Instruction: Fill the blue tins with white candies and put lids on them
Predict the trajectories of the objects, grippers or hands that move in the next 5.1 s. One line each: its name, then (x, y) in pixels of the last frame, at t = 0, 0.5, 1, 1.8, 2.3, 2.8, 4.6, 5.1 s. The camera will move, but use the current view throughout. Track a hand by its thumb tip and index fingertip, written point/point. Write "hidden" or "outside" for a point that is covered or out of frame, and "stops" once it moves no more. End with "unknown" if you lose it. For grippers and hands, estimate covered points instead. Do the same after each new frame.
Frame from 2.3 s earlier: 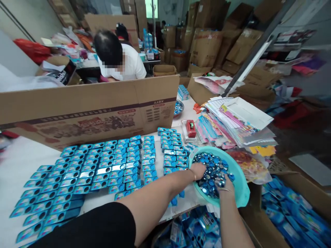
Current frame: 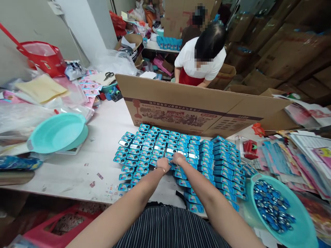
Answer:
handful of shiny blue lids: hidden hidden hidden hidden hidden hidden (170, 166) (179, 159)
left hand: (171, 167)/(168, 165) (170, 167)/(168, 165) (172, 166)/(170, 168) (158, 159)/(158, 158) (159, 159)/(156, 158) (159, 159)/(157, 158) (167, 164)/(170, 164) (161, 155)/(161, 154)
right hand: (170, 162)/(173, 160) (172, 162)/(173, 159) (173, 160)/(176, 162) (176, 155)/(176, 159) (172, 157)/(172, 152) (171, 155)/(174, 156) (175, 156)/(172, 160) (179, 153)/(179, 152)

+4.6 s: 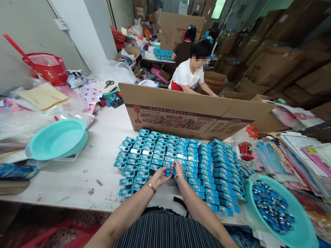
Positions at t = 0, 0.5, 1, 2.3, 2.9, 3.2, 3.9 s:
handful of shiny blue lids: (171, 169) (180, 161) hidden (180, 156) hidden hidden hidden
left hand: (168, 167)/(170, 167) (162, 158)/(161, 157) (161, 158)/(159, 157) (158, 152)/(159, 148) (162, 153)/(159, 147) (165, 150)/(161, 147) (167, 152)/(169, 151)
right hand: (175, 159)/(172, 163) (179, 156)/(179, 155) unknown

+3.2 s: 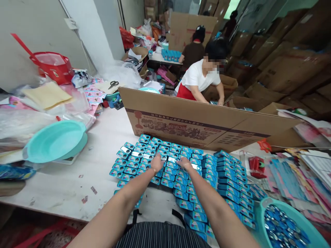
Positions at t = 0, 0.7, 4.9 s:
left hand: (165, 160)/(162, 155) (168, 161)/(170, 160) (179, 161)/(177, 149)

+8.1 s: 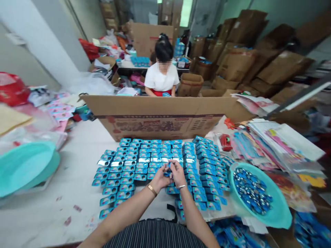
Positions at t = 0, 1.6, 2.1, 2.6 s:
right hand: (170, 163)/(169, 161) (196, 157)/(200, 164) (242, 189)/(250, 194) (236, 184)/(238, 183)

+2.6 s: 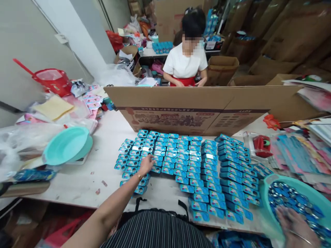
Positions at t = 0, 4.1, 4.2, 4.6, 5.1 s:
handful of shiny blue lids: (288, 215) (152, 191) (150, 188) (136, 183) (133, 176)
left hand: (154, 161)/(154, 159) (156, 178)/(159, 178) (149, 178)/(153, 178) (136, 177)/(141, 174) (134, 168)/(136, 168)
right hand: (272, 203)/(274, 202) (152, 180)/(152, 178) (158, 170)/(157, 171) (157, 175)/(157, 168) (149, 157)/(151, 158)

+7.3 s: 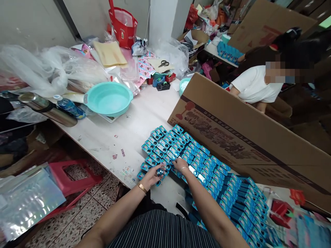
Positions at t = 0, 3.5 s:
handful of shiny blue lids: (160, 172) (155, 180)
left hand: (163, 164)/(164, 166) (158, 175)/(158, 173)
right hand: (172, 162)/(174, 166) (168, 179)/(170, 180)

